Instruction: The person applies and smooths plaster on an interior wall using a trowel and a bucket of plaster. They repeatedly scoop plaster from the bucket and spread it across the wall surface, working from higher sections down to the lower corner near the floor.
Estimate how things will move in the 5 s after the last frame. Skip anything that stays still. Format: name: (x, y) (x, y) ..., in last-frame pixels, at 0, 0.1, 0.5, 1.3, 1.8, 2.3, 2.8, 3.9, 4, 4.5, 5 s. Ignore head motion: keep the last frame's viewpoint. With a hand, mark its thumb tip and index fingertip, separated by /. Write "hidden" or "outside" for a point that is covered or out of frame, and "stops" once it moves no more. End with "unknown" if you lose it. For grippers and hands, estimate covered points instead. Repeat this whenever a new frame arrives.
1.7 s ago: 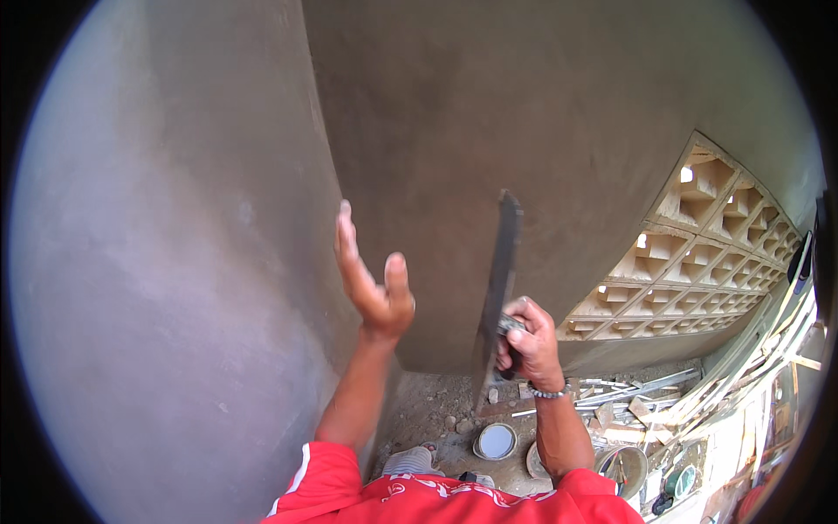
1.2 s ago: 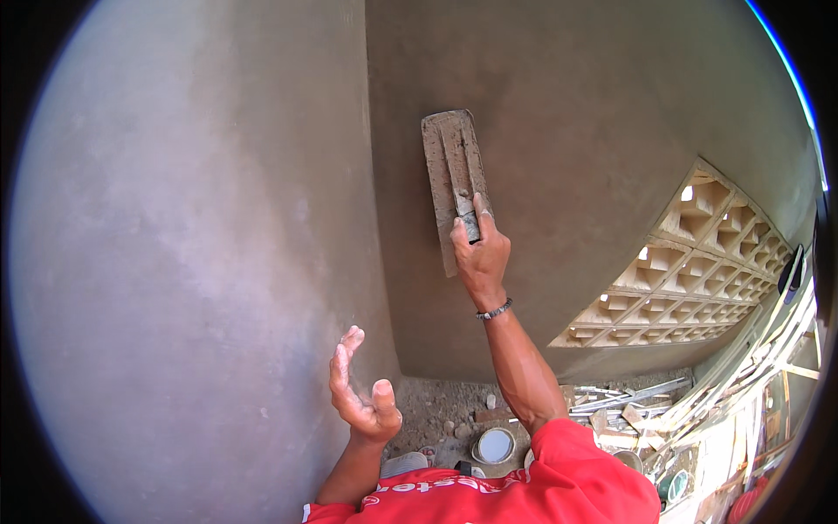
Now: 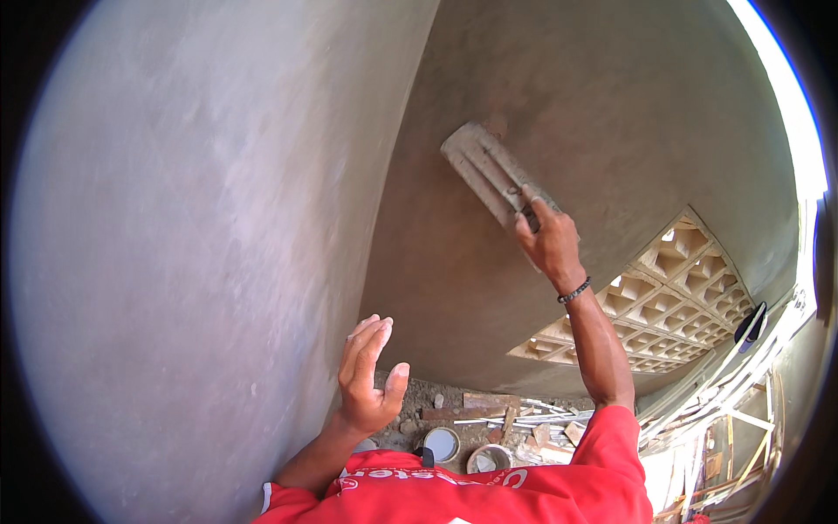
rectangular plastering trowel: (504, 187) (492, 216) (500, 222) (509, 215) (523, 191) (495, 182) (552, 158) (590, 157) (533, 164) (536, 153) (592, 113)
left hand: (399, 364)/(385, 325) (400, 365)/(388, 328) (409, 369)/(399, 335) (409, 374)/(401, 342) unknown
right hand: (523, 218)/(526, 190) (518, 233)/(518, 205) (523, 239)/(523, 209) (525, 241)/(527, 209) (528, 223)/(536, 193) (506, 216)/(518, 186) (541, 194)/(553, 162) (566, 185)/(584, 156) (546, 190)/(562, 161) (534, 186)/(539, 152) (575, 142)/(594, 111)

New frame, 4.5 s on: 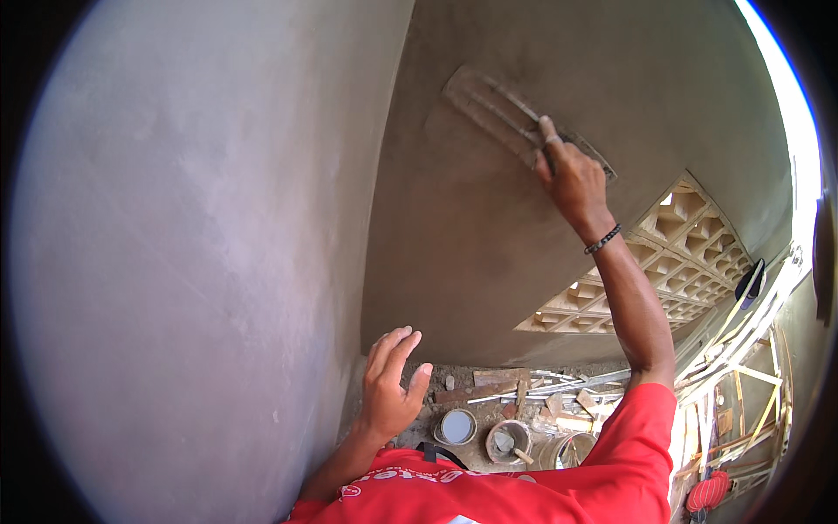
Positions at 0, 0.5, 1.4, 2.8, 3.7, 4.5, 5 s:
rectangular plastering trowel: (530, 128) (585, 84) (588, 128) (672, 140) (579, 188) (647, 162) (501, 343)
left hand: (424, 366)/(416, 335) (430, 367)/(424, 338) (454, 388)/(449, 358) (470, 408)/(469, 380) (548, 190)/(565, 130) unknown
right hand: (531, 162)/(533, 127) (570, 114)/(587, 81) (581, 154)/(593, 121) (674, 145)/(689, 132) (569, 209)/(592, 190) (641, 172)/(658, 165) (497, 359)/(511, 341)

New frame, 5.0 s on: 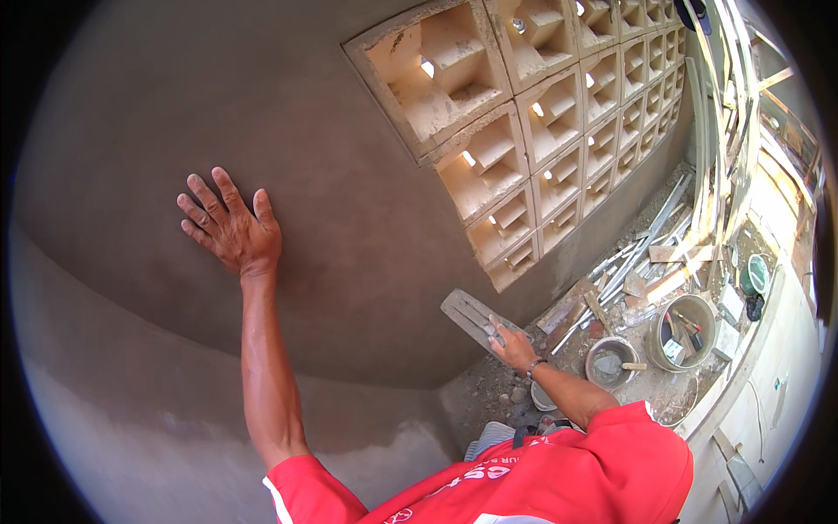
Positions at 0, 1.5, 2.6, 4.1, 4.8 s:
rectangular plastering trowel: (483, 326) (304, 327) (358, 369) (396, 350) (414, 378)
left hand: (259, 190)/(214, 167) (337, 347)/(300, 343) (358, 369)/(342, 373) (407, 351)/(389, 354) (421, 378)/(408, 382)
right hand: (491, 342)/(493, 315) (473, 396)/(462, 367) (530, 378)/(523, 370) (538, 384)/(525, 378) (534, 386)/(522, 381)

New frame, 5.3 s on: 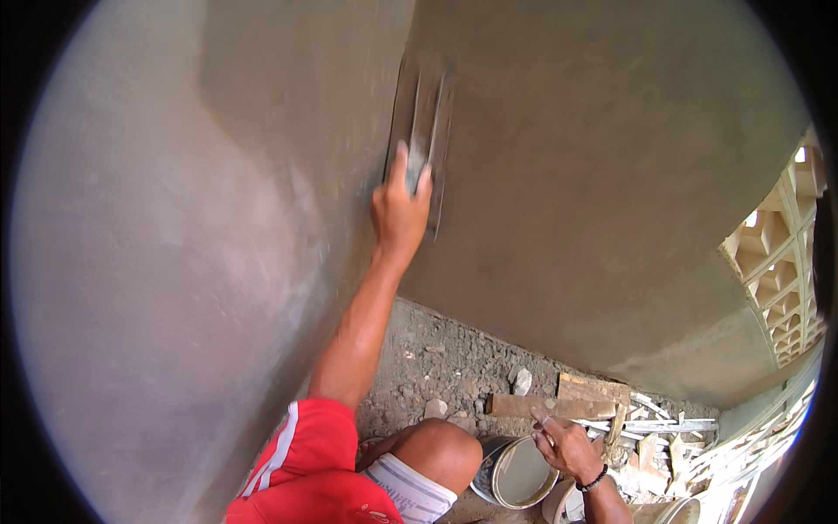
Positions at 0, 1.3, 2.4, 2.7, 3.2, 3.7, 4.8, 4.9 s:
rectangular plastering trowel: (419, 151) (408, 166) (423, 240) (505, 115) (471, 193) (448, 192) (447, 188) (496, 119)
left hand: (426, 172)/(401, 146) (415, 187)/(391, 162) (433, 259)/(410, 236) (505, 152)/(476, 121) (484, 220)/(459, 194) (458, 222)/(435, 193) (457, 215)/(436, 186) (496, 154)/(476, 117)
right hand: (538, 439)/(536, 412) (523, 425)/(519, 403) (534, 440)/(533, 419) (543, 444)/(541, 421) (543, 439)/(540, 417) (538, 438)/(535, 414) (532, 442)/(530, 418) (541, 443)/(539, 420)

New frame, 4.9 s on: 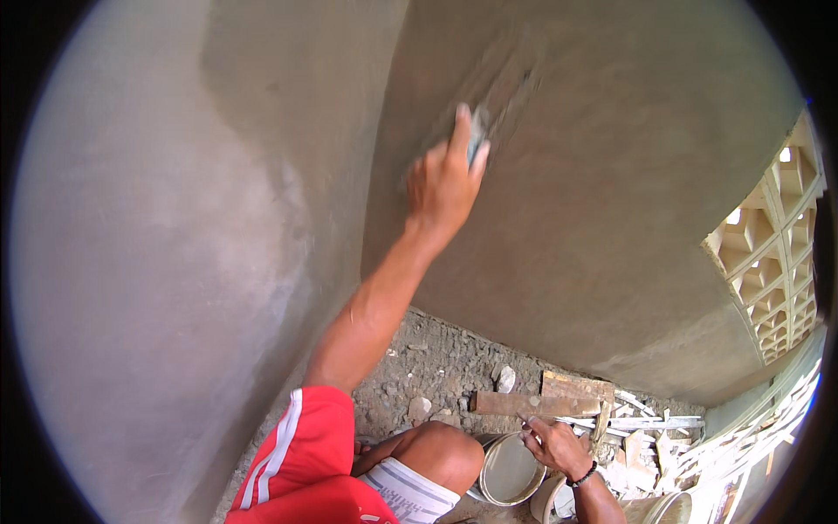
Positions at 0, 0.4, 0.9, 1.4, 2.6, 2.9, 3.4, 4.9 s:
rectangular plastering trowel: (479, 118) (441, 176) (418, 176) (427, 142) (499, 76) (452, 35) (491, 10) (510, 257)
left hand: (478, 152)/(460, 116) (445, 201)/(425, 169) (425, 201)/(405, 172) (434, 169)/(411, 138) (498, 104)/(476, 65) (466, 49)/(432, 22) outside (520, 286)/(492, 262)
right hand: (526, 439)/(523, 417) (520, 436)/(515, 413) (515, 431)/(510, 408) (509, 427)/(506, 410) (518, 428)/(516, 409) (518, 424)/(514, 402) (513, 419)/(510, 403) (494, 309)/(501, 301)

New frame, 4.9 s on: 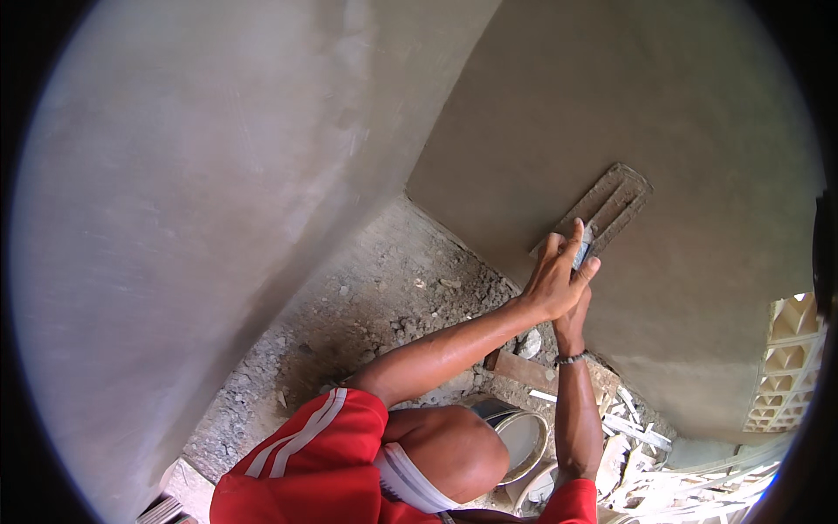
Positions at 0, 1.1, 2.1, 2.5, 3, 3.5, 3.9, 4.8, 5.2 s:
rectangular plastering trowel: (592, 224) (569, 203) (628, 251) (529, 279) (493, 249) (510, 219) (620, 239) (614, 278) (597, 288)
left hand: (598, 265)/(571, 222) (407, 336)/(405, 305) (338, 348)/(335, 322) (392, 362)/(396, 331) (408, 356)/(414, 325) (395, 357)/(399, 329) (344, 361)/(342, 336) (314, 363)/(313, 337) (333, 366)/(334, 338)
right hand: (556, 275)/(563, 267) (557, 239)/(574, 243) (617, 282)/(631, 277) (522, 295)/(536, 289) (482, 265)/(498, 261) (500, 245)/(518, 244) (598, 269)/(613, 271) (606, 302)/(620, 301) (591, 309)/(604, 306)

